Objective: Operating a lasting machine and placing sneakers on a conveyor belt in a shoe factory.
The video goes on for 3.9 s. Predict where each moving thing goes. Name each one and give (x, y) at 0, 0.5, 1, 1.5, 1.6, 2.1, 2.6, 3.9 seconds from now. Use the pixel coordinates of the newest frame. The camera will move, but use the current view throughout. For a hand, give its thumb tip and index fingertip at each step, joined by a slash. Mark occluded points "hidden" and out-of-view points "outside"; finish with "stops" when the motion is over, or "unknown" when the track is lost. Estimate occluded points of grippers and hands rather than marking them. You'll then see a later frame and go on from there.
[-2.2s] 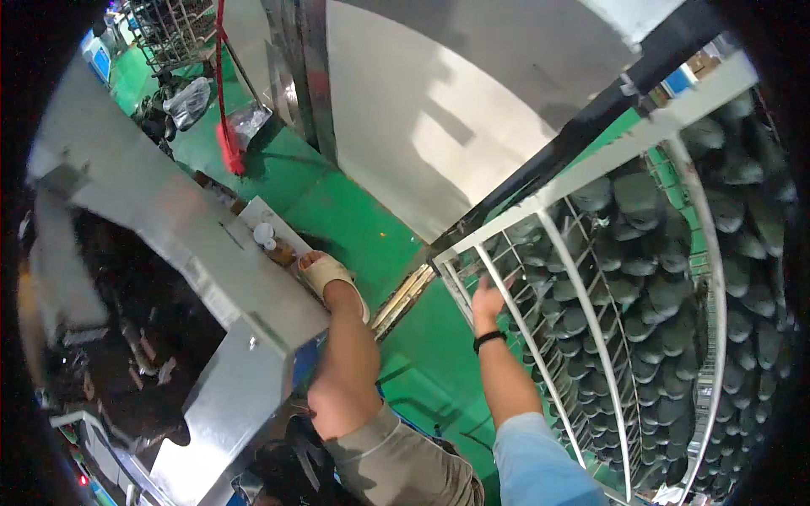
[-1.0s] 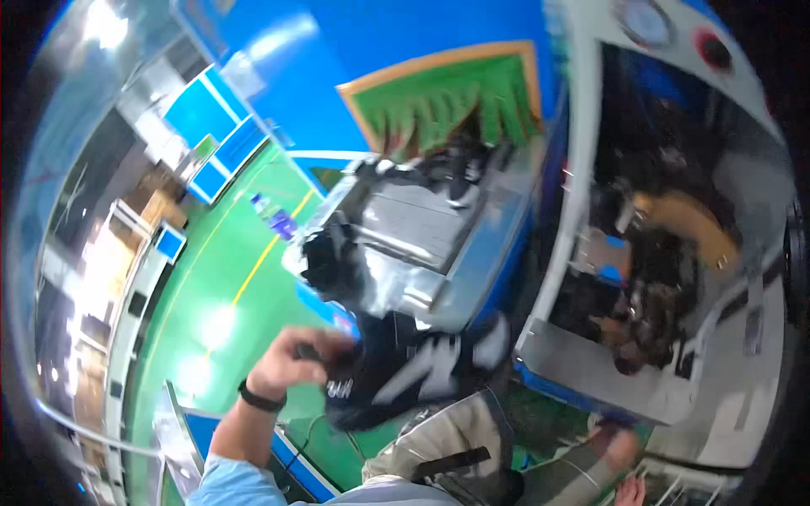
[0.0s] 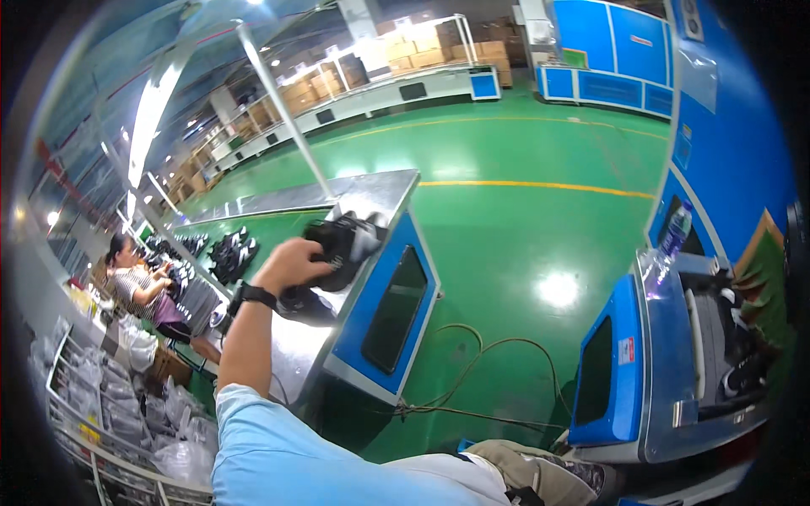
black and white sneaker: (744, 374) (744, 374) (747, 364) (709, 408) (672, 475) outside hidden hidden
green shoe last: hidden hidden hidden (719, 372) (695, 438) outside hidden hidden
left hand: (328, 268)/(318, 260) (488, 205)/(487, 197) (739, 376)/(737, 349) (690, 412)/(698, 397) (652, 475)/(665, 460) outside outside outside

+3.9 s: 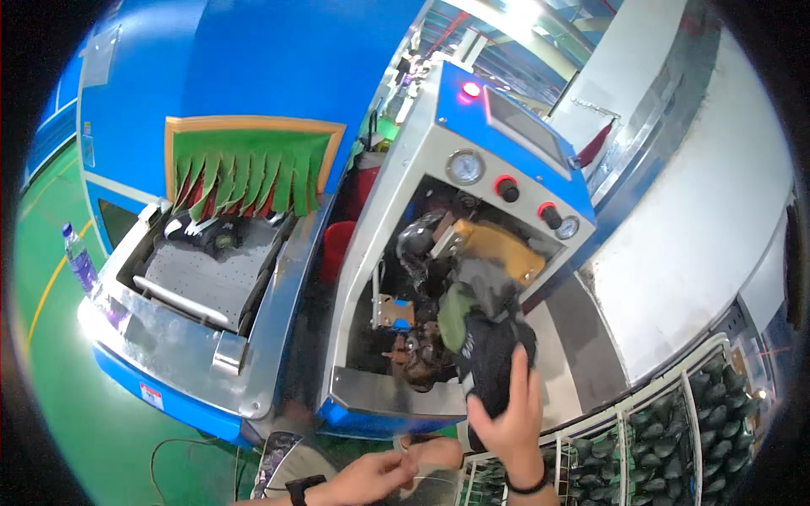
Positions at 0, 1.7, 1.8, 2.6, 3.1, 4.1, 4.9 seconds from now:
black and white sneaker: (494, 354) (407, 467) (397, 460) (251, 467) (150, 300) (151, 314) (151, 314)
black and white sneaker: (202, 233) (202, 233) (202, 233) (202, 233) (202, 233) (239, 246) (397, 478)
green shoe last: (458, 314) outside outside hidden hidden hidden hidden
green shoe last: (225, 239) (225, 239) (225, 239) (225, 239) (225, 239) hidden (380, 469)
left hand: (412, 469)/(413, 472) (372, 494)/(367, 487) (369, 492)/(361, 486) (200, 442)/(200, 421) (139, 342)/(123, 332) (222, 257)/(201, 252) outside/(384, 474)
right hand: (471, 403)/(513, 352) outside outside (454, 490)/(451, 489) (449, 465)/(450, 457) (421, 458)/(419, 451) (420, 484)/(403, 462)

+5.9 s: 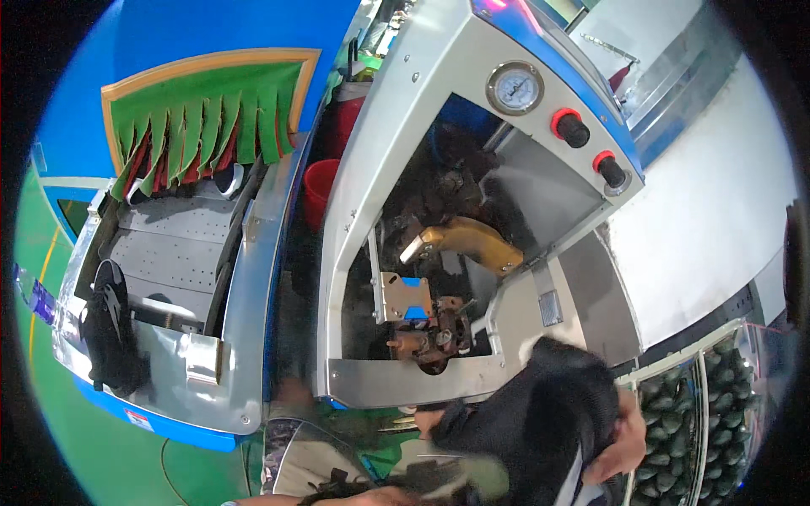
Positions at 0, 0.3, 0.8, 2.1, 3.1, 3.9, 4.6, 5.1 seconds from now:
black and white sneaker: (111, 329) (111, 329) (111, 329) (111, 329) (111, 329) (111, 329) (96, 458) hidden
black and white sneaker: (544, 430) (533, 398) (523, 324) (461, 488) (378, 453) (307, 498) (132, 465) hidden
green shoe last: (471, 478) (482, 379) hidden (504, 330) (488, 477) hidden hidden hidden
left hand: outside (423, 460)/(423, 469) (420, 386)/(424, 396) (459, 449)/(468, 457) (357, 498)/(355, 480) outside outside/(126, 504) unknown
right hand: (594, 472)/(557, 364) (547, 424)/(571, 329) (505, 313)/(514, 248) outside/(496, 485) (478, 482)/(496, 485) (486, 468)/(478, 465) (480, 403)/(479, 400) (450, 385)/(448, 378)

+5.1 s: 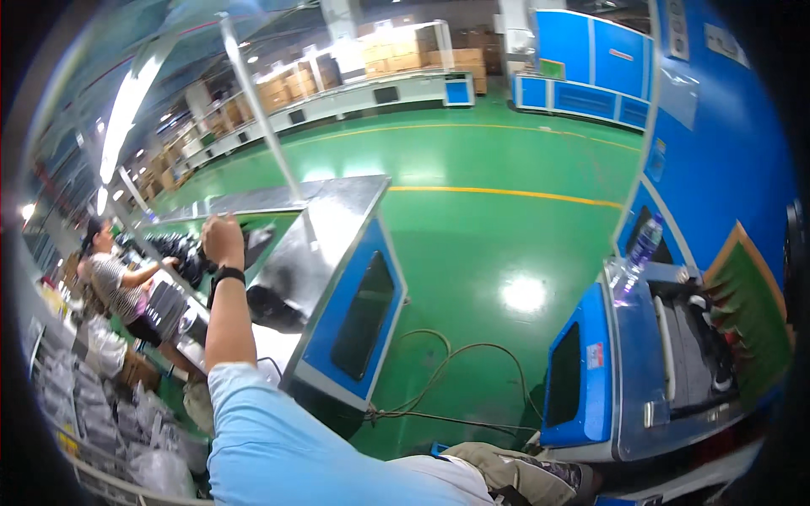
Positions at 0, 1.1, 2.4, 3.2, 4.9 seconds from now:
black and white sneaker: (719, 367) (706, 370) hidden hidden outside
left hand: (244, 211)/(237, 217) (687, 362)/(692, 357) outside outside (582, 503)/(586, 502)

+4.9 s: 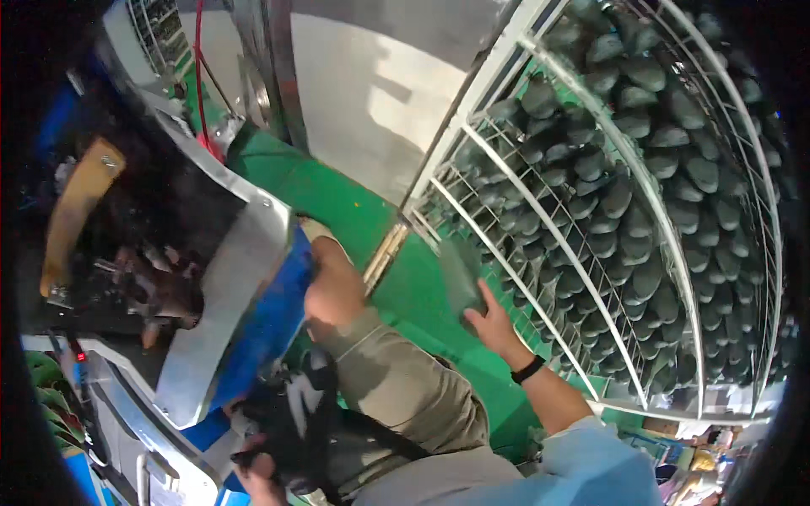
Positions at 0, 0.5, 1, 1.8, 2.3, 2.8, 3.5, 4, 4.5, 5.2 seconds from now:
black and white sneaker: (297, 424) (269, 445) (288, 478) outside stops
black and white sneaker: (84, 443) (84, 443) (84, 443) (84, 443) (80, 430) (240, 406) (189, 382) (93, 275) (100, 255) (121, 334)
green shoe last: (461, 278) (504, 272) hidden hidden hidden hidden hidden hidden hidden hidden
green shoe last: hidden hidden hidden hidden hidden (198, 359) (158, 347) hidden hidden hidden
left hand: (265, 456)/(257, 434) (227, 474)/(220, 457) outside (108, 483)/(110, 493) (92, 441)/(96, 444) (320, 497)/(290, 462) (323, 489)/(322, 499) (170, 374)/(188, 377) (203, 356)/(224, 358) unknown
right hand: (458, 317)/(469, 283) (505, 273)/(520, 267) (503, 286)/(509, 279) (348, 300)/(342, 288) (341, 303)/(330, 292) (277, 392)/(248, 345) (230, 359)/(196, 224) (96, 260)/(78, 171) (88, 233)/(50, 169) (71, 279)/(86, 188)

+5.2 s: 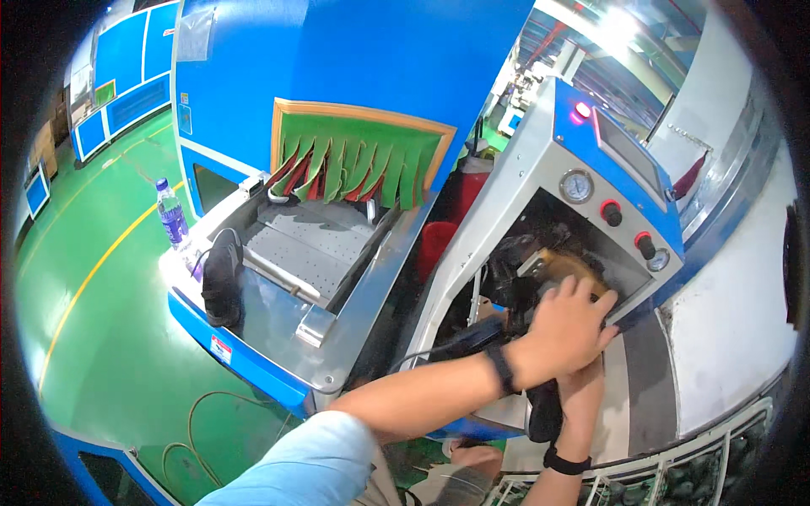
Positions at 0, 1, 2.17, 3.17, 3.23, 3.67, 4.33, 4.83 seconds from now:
black and white sneaker: (223, 278) (223, 278) (223, 278) (223, 278) (223, 278) (223, 278) (223, 278) (223, 262)
black and white sneaker: (542, 379) (532, 371) (506, 460) (395, 455) (394, 448) (416, 464) (368, 481) (253, 277)
green shoe last: hidden hidden (549, 365) outside outside outside hidden hidden
left hand: (606, 332)/(603, 303) (602, 350)/(596, 336) (478, 427)/(479, 434) (382, 420)/(392, 420) (384, 412)/(392, 415) (429, 443)/(422, 437) (309, 488)/(306, 467) (245, 300)/(230, 296)
right hand: (569, 349)/(581, 328) (546, 384)/(573, 369) (490, 494)/(543, 473) outside outside outside outside (521, 468)/(516, 463)

